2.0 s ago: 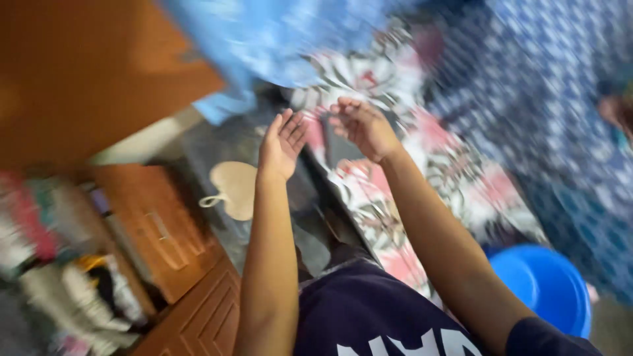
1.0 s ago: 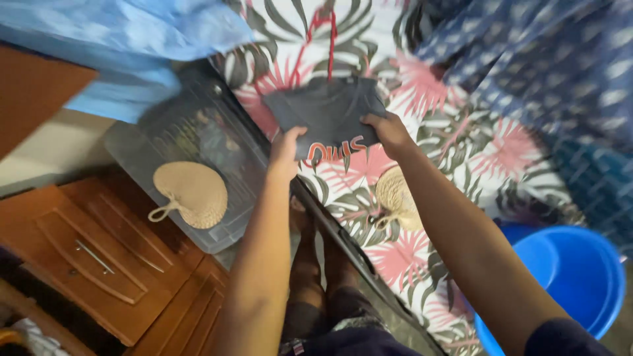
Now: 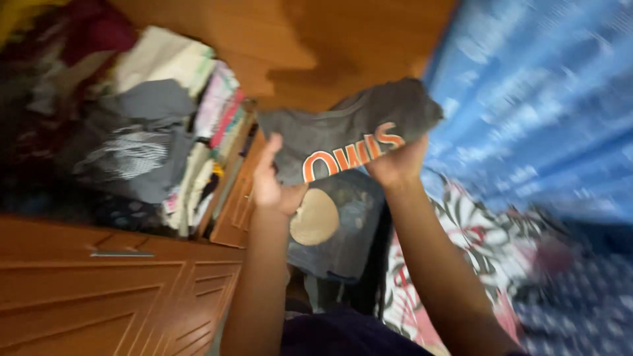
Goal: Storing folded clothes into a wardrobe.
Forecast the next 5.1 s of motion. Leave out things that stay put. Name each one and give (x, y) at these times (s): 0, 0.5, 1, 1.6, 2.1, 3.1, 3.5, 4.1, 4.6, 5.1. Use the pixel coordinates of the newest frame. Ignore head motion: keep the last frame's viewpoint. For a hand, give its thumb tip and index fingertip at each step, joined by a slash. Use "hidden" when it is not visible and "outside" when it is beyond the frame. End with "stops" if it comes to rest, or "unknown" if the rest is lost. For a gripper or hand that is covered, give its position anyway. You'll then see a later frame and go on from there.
gray Owls shirt: (346, 133) (72, 50) outside outside (94, 35) (94, 35) (94, 35) (94, 35) hidden hidden
orange-brown wooden wardrobe door: (331, 49) (331, 49) (331, 49) (331, 49) (331, 49) (331, 49) (322, 59) (309, 86) (243, 80) (232, 105)
left hand: (274, 140)/(289, 130) (55, 94)/(83, 65) outside outside (93, 118)/(121, 89) (377, 87)/(385, 76) (372, 80)/(373, 72) (331, 121)/(333, 111) (233, 146)/(236, 132) (178, 165)/(204, 149)
right hand: (412, 113)/(392, 104) outside outside outside (290, 43)/(259, 38) (456, 55)/(448, 50) (454, 15)/(454, 12) (331, 111)/(340, 97) (238, 110)/(238, 89) (234, 128)/(237, 107)

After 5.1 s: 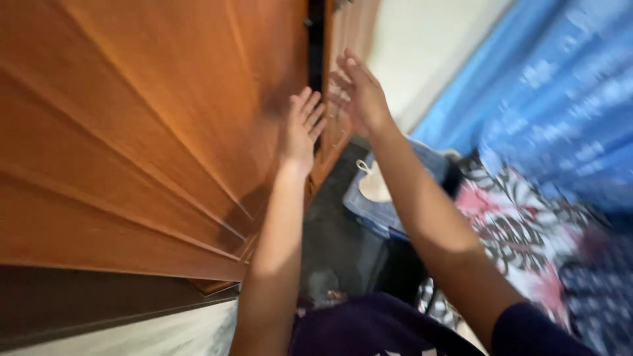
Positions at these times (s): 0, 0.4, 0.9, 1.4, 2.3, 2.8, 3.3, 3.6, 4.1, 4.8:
left hand: (292, 99)/(309, 88) (403, 153)/(440, 159) outside outside outside outside outside outside outside outside
right hand: (349, 68)/(349, 49) (540, 214)/(517, 182) outside unknown

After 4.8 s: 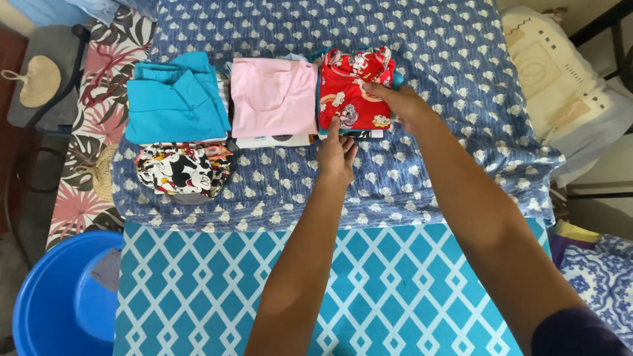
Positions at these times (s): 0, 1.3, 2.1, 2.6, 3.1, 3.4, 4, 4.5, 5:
red unicorn-print top: (355, 91) outside outside outside outside outside outside (15, 197) (100, 166)
teal strappy top: (346, 132) outside outside outside outside outside outside outside (82, 142)
left hand: (335, 119)/(343, 133) (249, 289)/(262, 246) outside outside outside outside outside (13, 186)/(22, 181) (93, 157)/(92, 148)
right hand: (367, 88)/(382, 96) (335, 254)/(313, 216) outside outside outside outside outside (31, 203)/(46, 195) (107, 169)/(118, 164)

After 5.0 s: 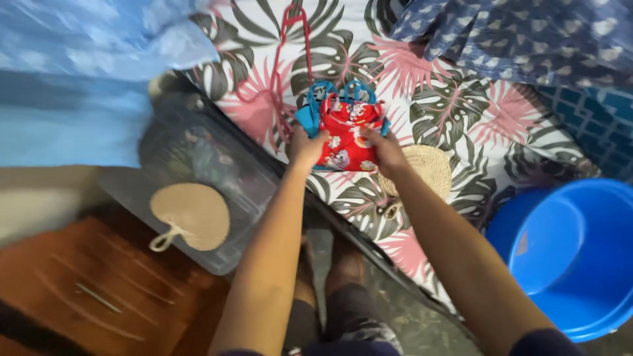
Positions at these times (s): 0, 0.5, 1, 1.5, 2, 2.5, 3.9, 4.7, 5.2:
red unicorn-print top: (350, 135) (334, 171) (334, 171) (334, 171) (334, 171) (334, 171) (334, 171) (338, 158) (270, 211)
teal strappy top: (311, 117) (309, 159) stops
left hand: (325, 135)/(313, 126) (265, 162)/(256, 149) outside unknown
right hand: (365, 133)/(364, 124) (349, 124)/(370, 107) outside outside outside unknown

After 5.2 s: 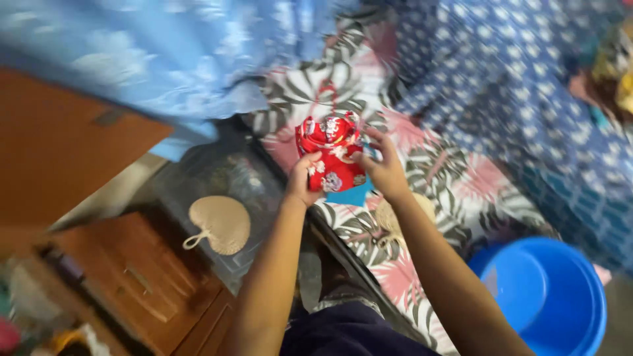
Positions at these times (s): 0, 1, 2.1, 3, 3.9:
red unicorn-print top: (331, 153) outside outside stops
teal strappy top: (348, 193) (348, 193) (348, 193) (356, 182) (229, 270)
left hand: (319, 154)/(333, 150) outside (2, 342)/outside (349, 196)/(334, 196) (201, 271)/(213, 250)
right hand: (348, 161)/(350, 140) outside outside (365, 196)/(367, 199) (242, 256)/(230, 229)

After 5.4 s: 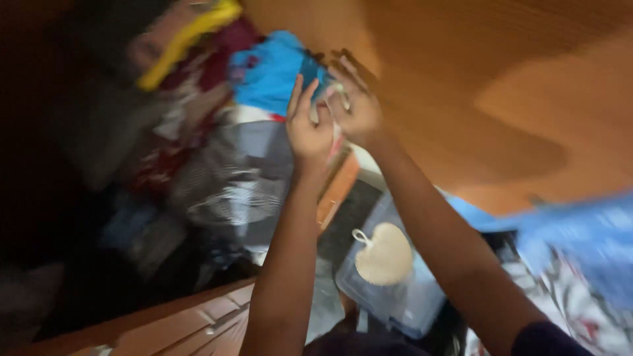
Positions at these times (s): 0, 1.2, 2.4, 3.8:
black-and-white striped top: hidden outside (479, 241) (248, 42)
left hand: (320, 103)/(315, 81) (517, 350)/(511, 323) (457, 230)/(458, 216) (267, 61)/(246, 42)
right hand: (332, 88)/(335, 63) outside (517, 248)/(503, 245) (279, 57)/(276, 30)

